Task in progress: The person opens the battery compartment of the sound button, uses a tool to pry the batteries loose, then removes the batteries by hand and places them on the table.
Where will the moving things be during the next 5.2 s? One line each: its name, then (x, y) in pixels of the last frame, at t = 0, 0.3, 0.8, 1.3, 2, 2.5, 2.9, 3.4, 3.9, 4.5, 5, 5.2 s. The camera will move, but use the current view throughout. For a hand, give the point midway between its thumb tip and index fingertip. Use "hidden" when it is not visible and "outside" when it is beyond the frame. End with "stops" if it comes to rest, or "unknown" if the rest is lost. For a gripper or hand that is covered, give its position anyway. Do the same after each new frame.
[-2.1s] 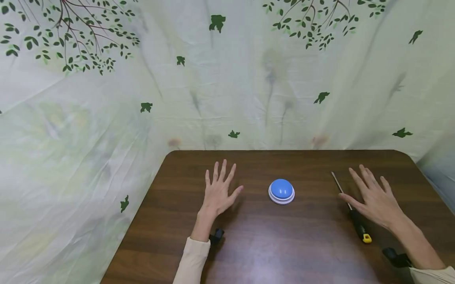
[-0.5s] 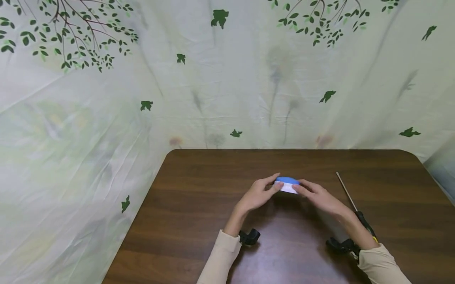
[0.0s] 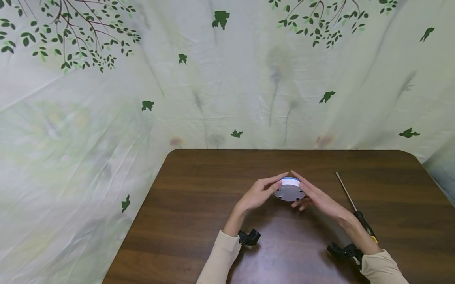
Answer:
white battery cover: hidden (288, 183) (286, 180) (286, 175) (286, 182) (285, 188) (286, 191) (288, 192) (284, 195) stops
left hand: (279, 179) (277, 176) (273, 174) (275, 175) (281, 182) (280, 186) (281, 187) (281, 188) (276, 192) stops
right hand: (290, 178) (293, 176) (293, 178) (285, 182) (291, 182) (288, 185) (289, 188) (289, 188) (285, 193) stops

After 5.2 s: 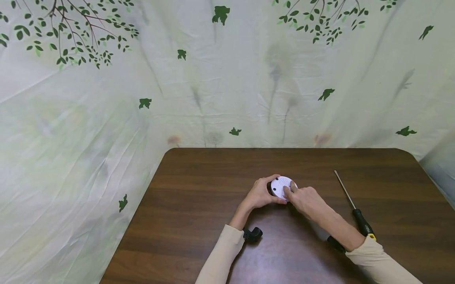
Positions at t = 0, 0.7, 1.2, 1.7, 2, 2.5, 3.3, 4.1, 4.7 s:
white battery cover: (281, 192) (280, 191) (283, 192) (289, 190) (313, 175) (328, 172) stops
black and yellow screwdriver: (356, 211) (356, 211) (356, 211) (356, 211) hidden hidden (356, 211) (365, 182) (338, 180)
right hand: (282, 193) (279, 193) (279, 194) (284, 192) (306, 179) (321, 178) (352, 228) (372, 181) (341, 175)

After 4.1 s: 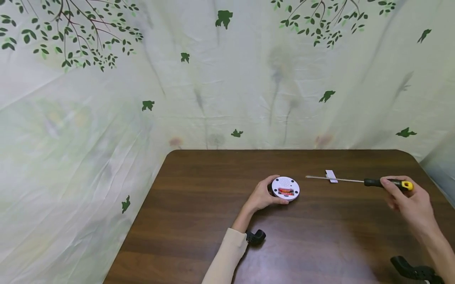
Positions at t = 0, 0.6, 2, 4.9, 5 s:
black and yellow screwdriver: (367, 182) (340, 181) (351, 191) hidden (385, 196)
right hand: (374, 181) (343, 175) (356, 190) unknown

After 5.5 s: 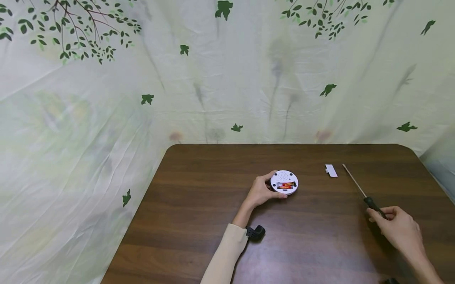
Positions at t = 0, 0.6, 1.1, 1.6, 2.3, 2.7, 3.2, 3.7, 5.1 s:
black and yellow screwdriver: (368, 200) (356, 205) (359, 208) stops
orange battery: (288, 184) (288, 184) (288, 184) (288, 184) (287, 185) (289, 184) (317, 173) (368, 170) (375, 175)
right hand: (368, 208) (354, 216) (351, 213) (292, 180) (283, 184) (285, 183) (313, 172) (366, 170) (312, 170)

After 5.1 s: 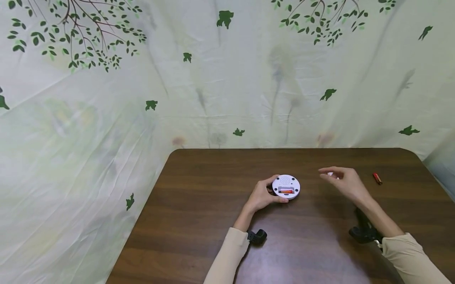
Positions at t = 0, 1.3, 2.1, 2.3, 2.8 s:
orange battery: (287, 192) (292, 185) (353, 171) (374, 172) (385, 177)
right hand: (313, 174) (289, 185) (350, 173) (373, 175) (386, 180)

